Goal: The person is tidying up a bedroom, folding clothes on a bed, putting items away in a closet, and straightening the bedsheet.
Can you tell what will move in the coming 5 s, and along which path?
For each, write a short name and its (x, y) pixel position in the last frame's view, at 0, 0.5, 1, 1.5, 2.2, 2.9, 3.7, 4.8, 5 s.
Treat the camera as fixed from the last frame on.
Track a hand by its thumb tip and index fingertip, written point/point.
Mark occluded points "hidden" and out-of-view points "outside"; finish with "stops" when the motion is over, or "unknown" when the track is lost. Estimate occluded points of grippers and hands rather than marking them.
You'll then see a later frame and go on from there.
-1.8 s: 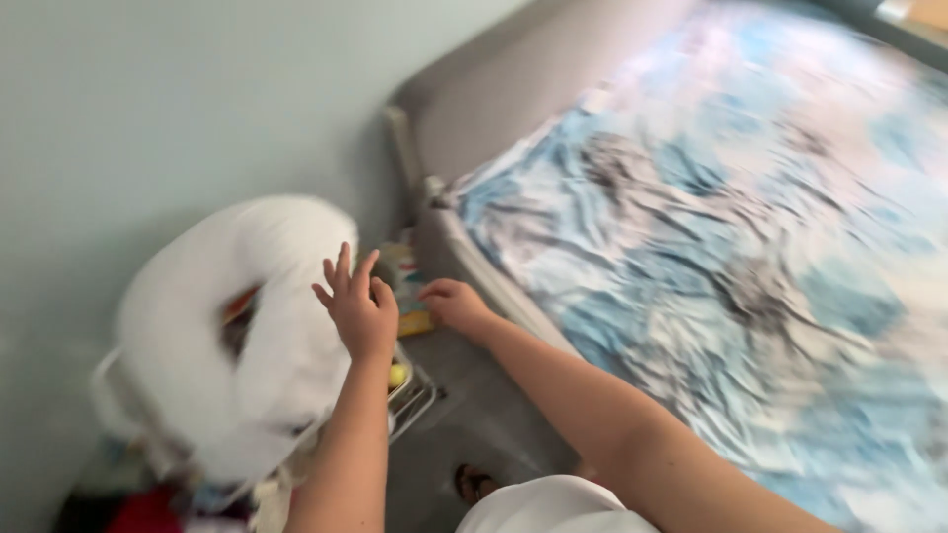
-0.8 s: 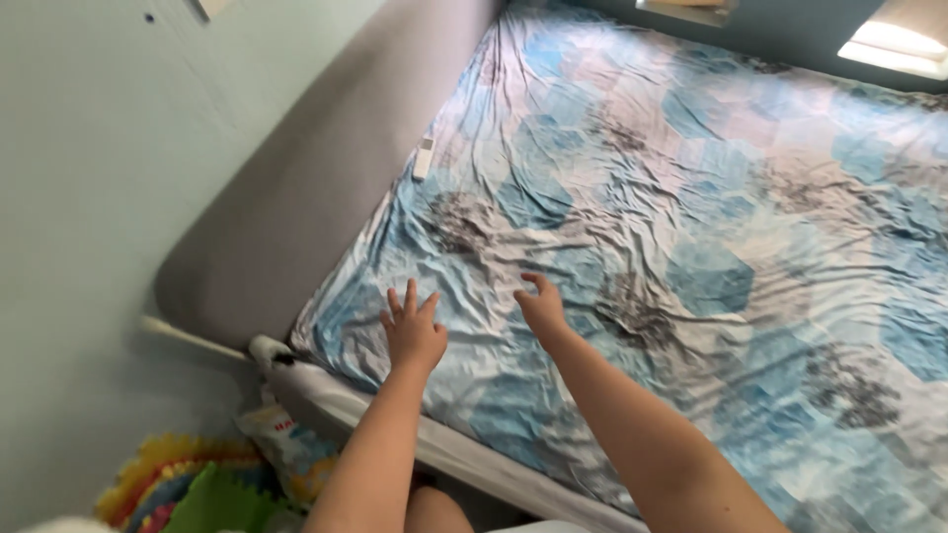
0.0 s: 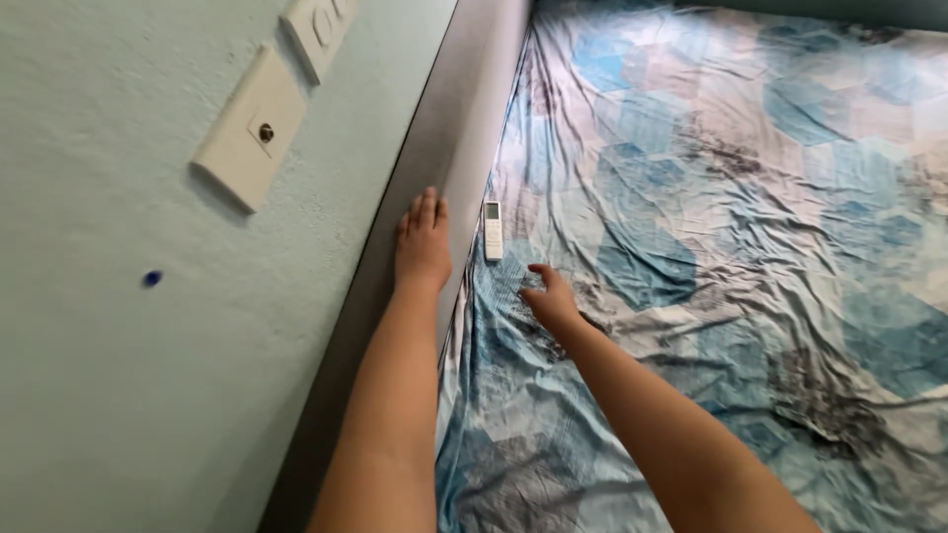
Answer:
white remote control: (493, 231) (487, 255) (488, 251) (433, 176) (396, 198) (392, 177) hidden hidden hidden
blue and gray hexagon-patterned bedsheet: (718, 266) (718, 266) (718, 266) (718, 266) (718, 266) (718, 266) (727, 414) (706, 424) (696, 421)
left hand: (433, 239)/(441, 197) (440, 219)/(453, 206) (447, 214)/(448, 217) (399, 219)/(379, 180) (401, 267)/(359, 231) (466, 471)/(478, 454) (485, 530)/(486, 528) (450, 523)/(450, 515) (418, 492)/(407, 487)
right hand: (524, 292)/(530, 267) (484, 284)/(486, 272) (472, 275)/(504, 257) (424, 206)/(444, 196) (399, 222)/(440, 193) (624, 441)/(625, 410) outside outside outside

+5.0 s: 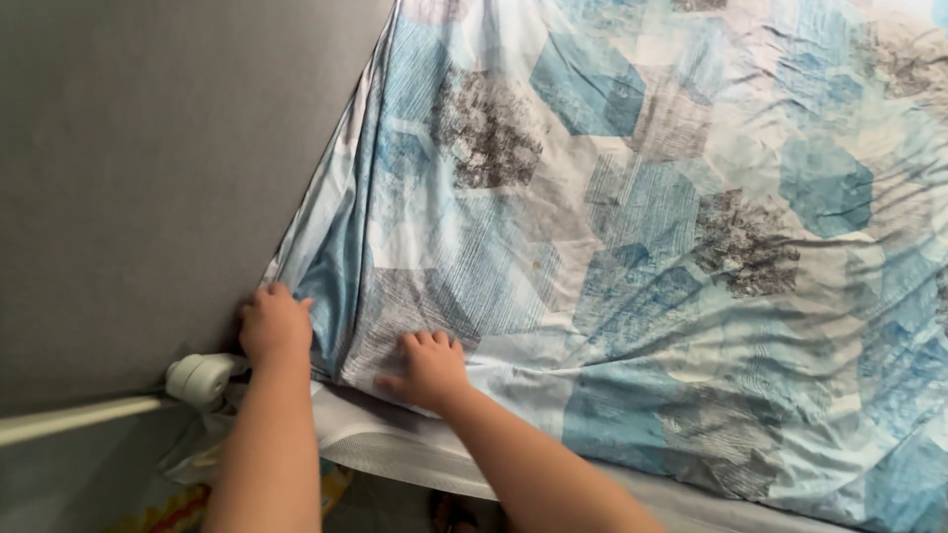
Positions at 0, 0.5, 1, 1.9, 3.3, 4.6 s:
blue and gray hexagon-patterned bedsheet: (652, 222) (640, 212) (648, 197) (566, 134) (569, 104) (543, 133)
left hand: (302, 297)/(288, 292) (291, 312)/(282, 305) (331, 315)/(290, 285) (301, 288)/(301, 289) (333, 266)/(301, 262) (305, 340)/(283, 327)
right hand: (388, 379)/(401, 348) (398, 386)/(391, 387) (381, 352)/(387, 348) (347, 214)/(354, 211) (341, 201)/(340, 195) (301, 350)/(268, 320)

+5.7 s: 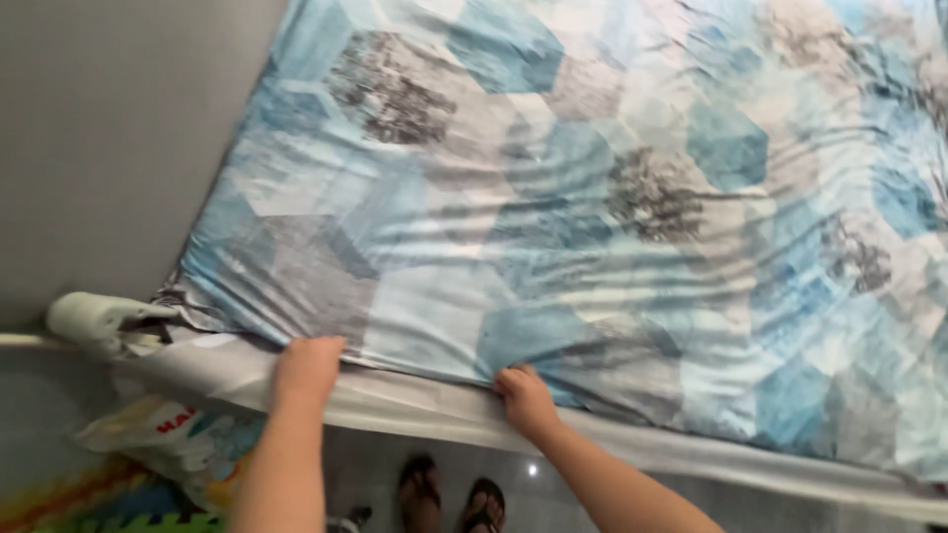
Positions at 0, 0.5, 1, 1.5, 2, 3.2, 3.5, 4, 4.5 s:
blue and gray hexagon-patterned bedsheet: (592, 178) (595, 214) (587, 222) (589, 231) (583, 236) (584, 145) stops
left hand: (331, 347)/(335, 350) (353, 364)/(354, 367) (358, 344)/(357, 349) (393, 356)/(370, 364) (411, 376)/(374, 364) (593, 463)/(592, 416) (734, 470)/(732, 428) outside outside
right hand: (501, 386)/(498, 382) (490, 404)/(490, 390) (500, 397)/(497, 388) (472, 385)/(487, 402) (476, 369)/(486, 352) outside outside outside outside

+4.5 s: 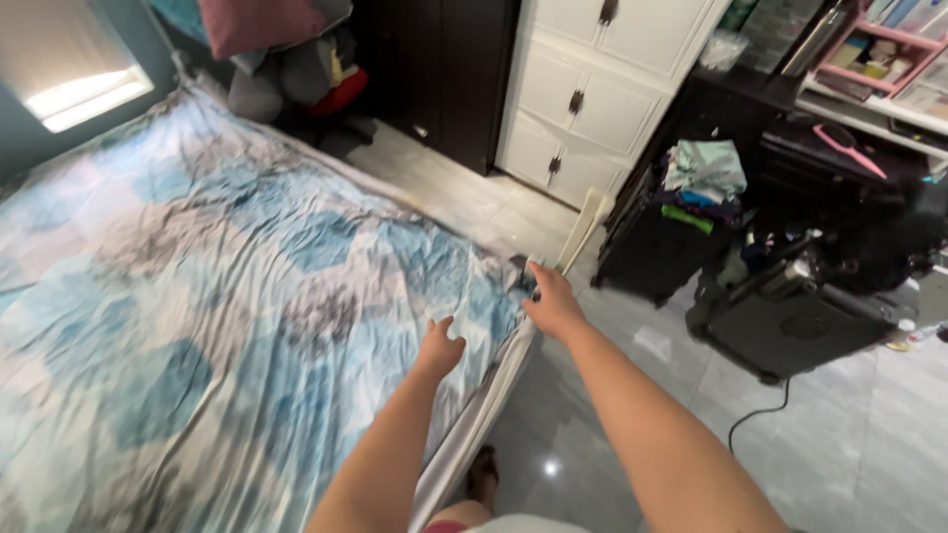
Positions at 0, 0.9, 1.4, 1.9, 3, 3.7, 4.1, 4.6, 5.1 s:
blue and gray hexagon-patterned bedsheet: (207, 333) (207, 333) (207, 333) (207, 333) (306, 201) (314, 189) (331, 203) (340, 207) (339, 212)
left hand: (460, 341)/(450, 316) (526, 184)/(504, 178) (505, 183)/(486, 190) (481, 162)/(467, 170) (438, 186)/(435, 191) (442, 183)/(443, 185) (444, 184)/(444, 193) (444, 188)/(433, 190) (438, 194)/(433, 196)
right hand: (525, 303)/(532, 262) (596, 122)/(593, 94) (577, 94)/(564, 77) (511, 75)/(494, 68) (394, 156)/(387, 165) (398, 155)/(392, 158) (389, 160)/(387, 164) (399, 165)/(394, 171) (406, 165)/(399, 170)

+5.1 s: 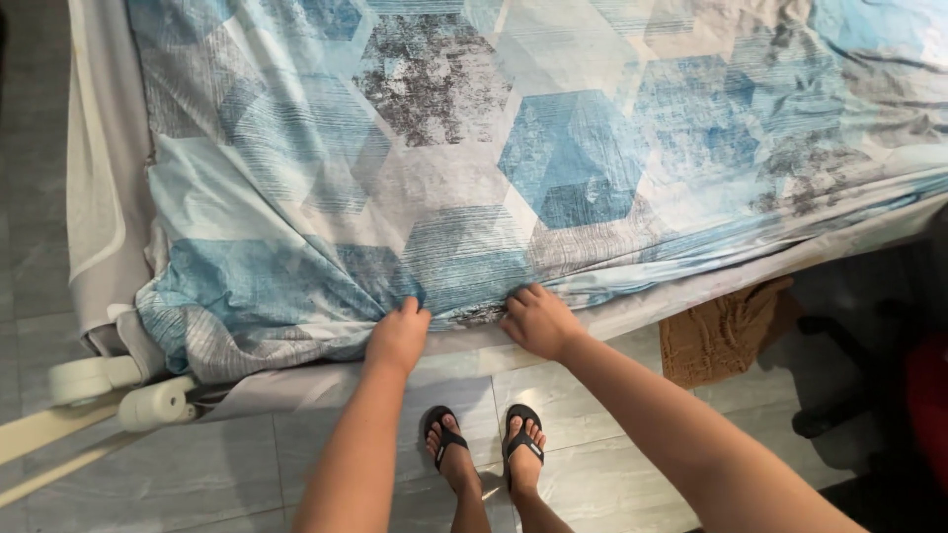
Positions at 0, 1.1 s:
blue and gray hexagon-patterned bedsheet: (496, 141) (518, 155)
left hand: (417, 326)/(424, 319) (463, 351)/(445, 339)
right hand: (506, 325)/(512, 311) (483, 348)/(509, 330)

